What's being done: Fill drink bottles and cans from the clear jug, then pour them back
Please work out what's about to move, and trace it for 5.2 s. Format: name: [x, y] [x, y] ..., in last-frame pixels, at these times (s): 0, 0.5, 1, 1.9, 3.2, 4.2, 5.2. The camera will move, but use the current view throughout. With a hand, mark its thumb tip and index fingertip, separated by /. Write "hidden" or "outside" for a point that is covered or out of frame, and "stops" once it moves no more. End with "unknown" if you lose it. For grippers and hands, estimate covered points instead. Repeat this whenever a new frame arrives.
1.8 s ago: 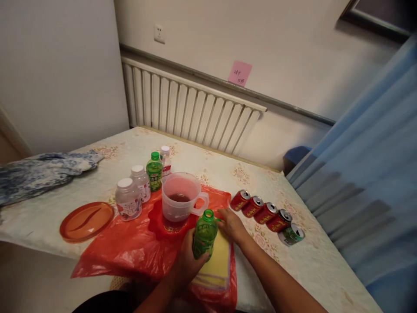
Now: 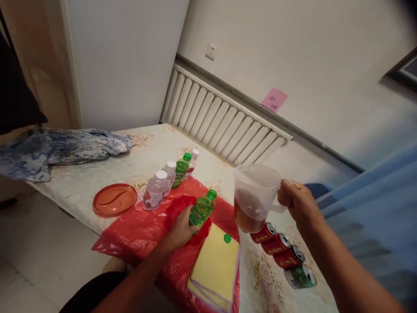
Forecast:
clear plastic jug: [254, 197] [250, 209] [245, 210] [243, 207] stops
right hand: [281, 180]/[290, 195] [271, 189]/[280, 201] [260, 189]/[270, 199] [253, 186]/[265, 195] [250, 183]/[261, 192] stops

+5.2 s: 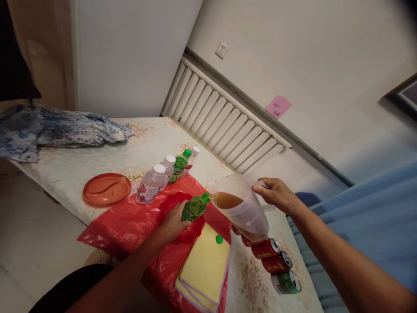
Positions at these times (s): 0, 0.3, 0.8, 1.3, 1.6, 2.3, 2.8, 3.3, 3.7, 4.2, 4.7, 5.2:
green plastic bottle: [195, 208] [195, 208] [195, 208] [195, 208] [195, 208] [195, 208] [195, 208] [195, 208] [195, 208] [187, 206] [172, 209] [179, 216]
clear plastic jug: [241, 207] [241, 207] [242, 207] [242, 207] [242, 207] [242, 207] [241, 206] [239, 208] [240, 204] [223, 194] [201, 200] [201, 202]
left hand: [187, 222]/[193, 204] [187, 222]/[193, 204] [187, 221]/[193, 203] [188, 222]/[193, 204] [188, 221]/[193, 204] [187, 222]/[193, 203] [188, 221]/[193, 202] [188, 221]/[192, 202] [189, 220]/[193, 202] [185, 219]/[184, 197] [172, 222]/[171, 199] [179, 230]/[177, 207]
right hand: [251, 187]/[262, 195] [251, 187]/[262, 195] [251, 186]/[262, 195] [251, 186]/[263, 195] [251, 186]/[263, 195] [251, 186]/[263, 195] [251, 186]/[264, 195] [254, 189]/[264, 200] [268, 185]/[270, 201] [256, 189]/[255, 201] [226, 199]/[225, 209] [231, 205]/[223, 211]

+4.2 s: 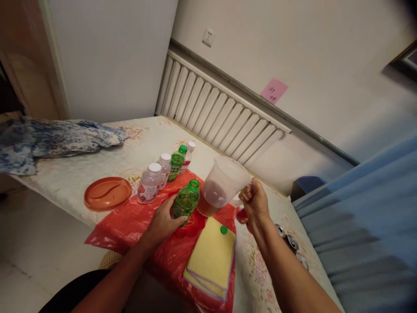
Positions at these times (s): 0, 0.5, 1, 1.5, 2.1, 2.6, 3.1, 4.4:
green plastic bottle: [186, 202] [170, 205] [178, 212] [203, 240] [223, 244] [219, 244] [217, 243] hidden
green bottle cap: [223, 230] [223, 230] [223, 230] [223, 230] [223, 230] [223, 230] [223, 230] [245, 233]
clear plastic jug: [221, 186] [200, 195] [201, 196] [197, 197] stops
left hand: [185, 214]/[183, 193] [171, 218]/[169, 197] [179, 226]/[176, 203] [204, 256]/[200, 227] [228, 261]/[220, 231] [220, 267]/[217, 234] [215, 267]/[214, 237] unknown
right hand: [253, 178]/[252, 190] [224, 190]/[224, 201] [229, 196]/[222, 203] [235, 255]/[235, 262] [241, 270]/[238, 277] [241, 271]/[238, 276] [243, 243]/[242, 243] [261, 247]/[252, 239]

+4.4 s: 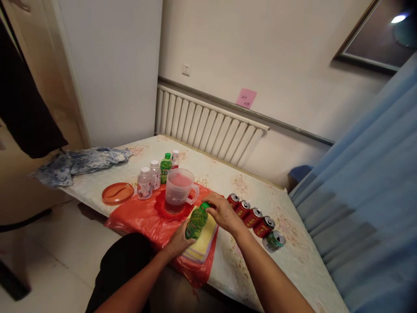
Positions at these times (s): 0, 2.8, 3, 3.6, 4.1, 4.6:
green plastic bottle: hidden [196, 224] [196, 225] [195, 223] [198, 218] [215, 222]
green bottle cap: [205, 205] [203, 208] [203, 208] [203, 207] [204, 198] [221, 199]
right hand: [207, 208]/[200, 203] [206, 210]/[198, 210] [206, 210]/[197, 210] [202, 211]/[196, 205] [204, 225]/[206, 207] [213, 233]/[214, 220]

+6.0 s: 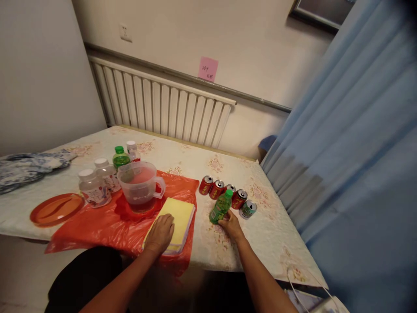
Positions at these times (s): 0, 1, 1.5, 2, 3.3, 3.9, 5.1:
green plastic bottle: [221, 207] [209, 194] [207, 192] stops
green bottle cap: [229, 193] [214, 180] [212, 178] stops
left hand: [173, 224]/[175, 219] [171, 224]/[174, 219] [172, 224]/[175, 218] [172, 224]/[175, 218] [171, 225]/[175, 219] [169, 228]/[174, 223] [101, 196]/[84, 184]
right hand: [220, 220]/[220, 209] [205, 206]/[210, 198] [203, 204]/[210, 197] [201, 203]/[210, 197] [200, 202]/[210, 194] [206, 222]/[209, 214] [205, 227]/[205, 220]

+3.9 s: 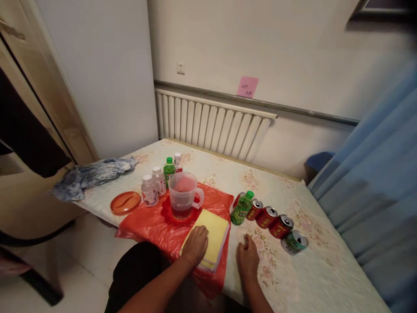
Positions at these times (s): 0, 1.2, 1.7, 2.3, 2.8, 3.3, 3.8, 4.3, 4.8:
clear bottle with white and pink label: [150, 191] [150, 191] [145, 195] [175, 231] [206, 256] [203, 275] [194, 272] [186, 270] [185, 268]
white bottle cap: [147, 177] [147, 178] [141, 179] [173, 204] [218, 240] [230, 247] [241, 239] [219, 216] [216, 218]
left hand: [206, 239]/[210, 235] [155, 196]/[145, 184] [151, 198]/[143, 193] [179, 236]/[171, 220] [203, 270]/[199, 243] [198, 291]/[202, 263] [192, 282]/[193, 253] [186, 279]/[186, 251] [185, 278]/[184, 251]
right hand: [242, 243]/[246, 234] [241, 247]/[241, 240] [241, 248]/[241, 240] [246, 237]/[245, 232] [213, 236]/[216, 229] [227, 250]/[223, 244] [241, 240]/[241, 232] [218, 219]/[219, 212] [217, 223]/[217, 212]

